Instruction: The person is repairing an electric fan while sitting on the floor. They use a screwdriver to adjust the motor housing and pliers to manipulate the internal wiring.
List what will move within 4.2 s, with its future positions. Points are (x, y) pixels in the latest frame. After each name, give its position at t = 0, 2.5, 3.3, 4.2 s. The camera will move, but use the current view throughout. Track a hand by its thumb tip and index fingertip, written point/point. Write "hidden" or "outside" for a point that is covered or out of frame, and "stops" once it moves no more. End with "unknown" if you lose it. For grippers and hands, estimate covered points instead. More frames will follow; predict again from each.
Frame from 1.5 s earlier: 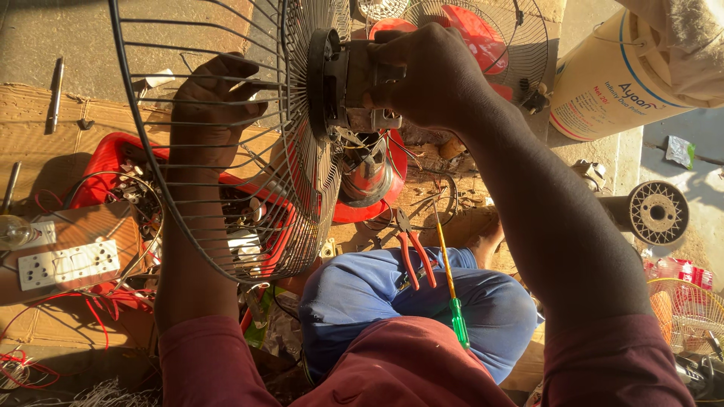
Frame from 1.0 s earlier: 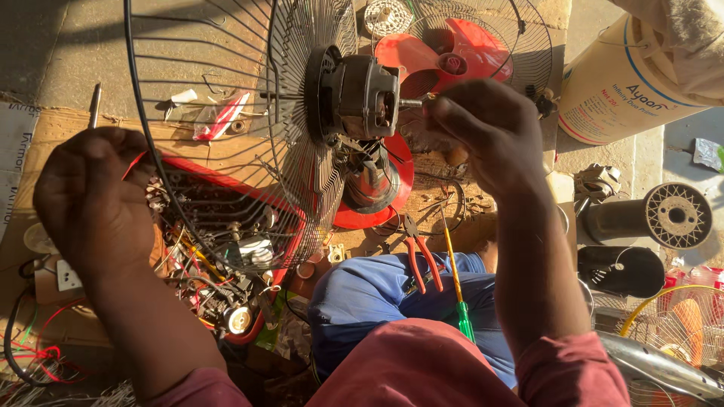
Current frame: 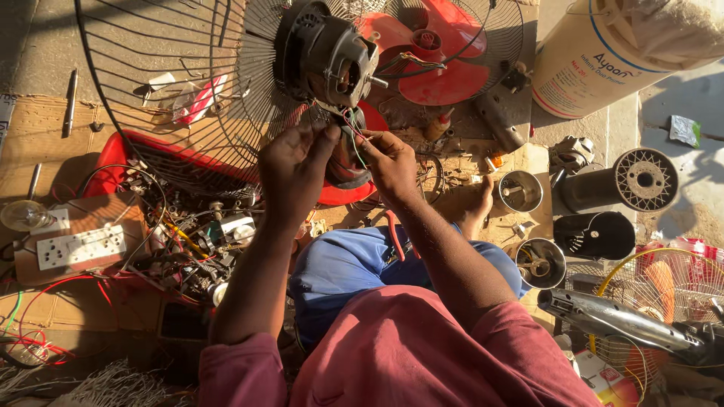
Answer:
black power cable: hidden (338, 129) (378, 123) (367, 152)
right hand: (356, 129)/(351, 124) (392, 120)/(391, 120) (393, 175)/(393, 176) (384, 168)/(384, 167)

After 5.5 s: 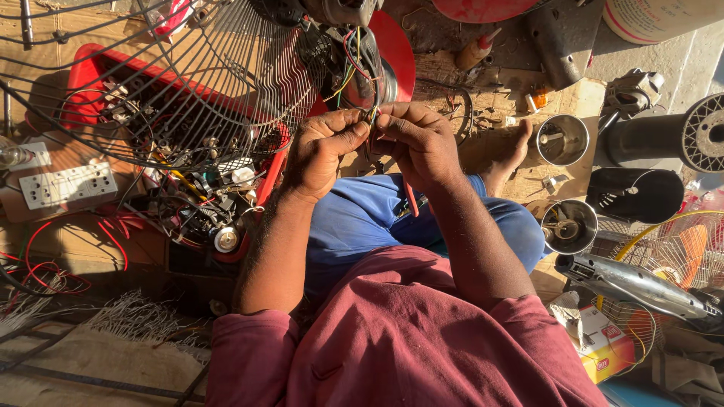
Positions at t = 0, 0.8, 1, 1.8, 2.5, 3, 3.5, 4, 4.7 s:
black power cable: (374, 90) (334, 104) (329, 99) (342, 102) (372, 101) (378, 101) (374, 99) (370, 104) (385, 107)
left hand: (363, 127)/(372, 121) (327, 138)/(338, 118) (314, 139)/(324, 124) (331, 139)/(339, 139) (344, 123)/(346, 137) (366, 149)/(370, 137) (379, 134)/(383, 135) (380, 135)/(380, 144) (381, 138)/(388, 143)
right hand: (388, 116)/(380, 111) (350, 121)/(342, 125) (345, 123)/(335, 126) (362, 136)/(359, 132) (392, 123)/(394, 151) (395, 145)/(392, 137) (394, 147)/(397, 139) (386, 158)/(384, 144) (424, 149)/(417, 147)

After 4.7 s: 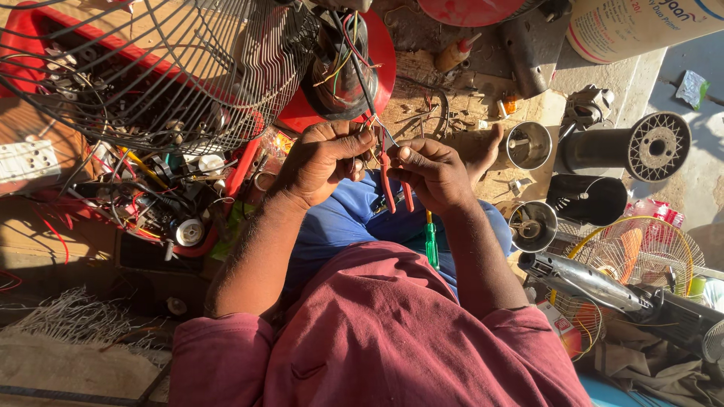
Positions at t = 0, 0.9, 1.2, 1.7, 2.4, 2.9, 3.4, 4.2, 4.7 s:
thin coloured motor wires: (345, 54) (345, 54) (345, 54) (345, 54) (357, 29) (359, 48) (361, 47) (359, 40) (359, 39)
black power cable: (369, 102) (366, 96) (371, 97) (345, 88) (340, 84) (343, 69) (345, 66) (341, 55) (337, 50)
left hand: (364, 133)/(370, 138) (377, 139)/(380, 147) (382, 152)/(381, 139) (362, 141)/(373, 127) (349, 141)/(357, 132) (368, 99)/(368, 89) (369, 96)/(372, 88) (377, 89)/(384, 80) (378, 88)/(382, 84)
right hand: (404, 146)/(397, 144) (394, 171)/(394, 157) (399, 171)/(404, 157) (414, 73)/(409, 69) (384, 42)/(381, 47) (383, 97)/(377, 93) (385, 100)/(379, 93) (394, 83)/(385, 89) (388, 99)/(395, 78)

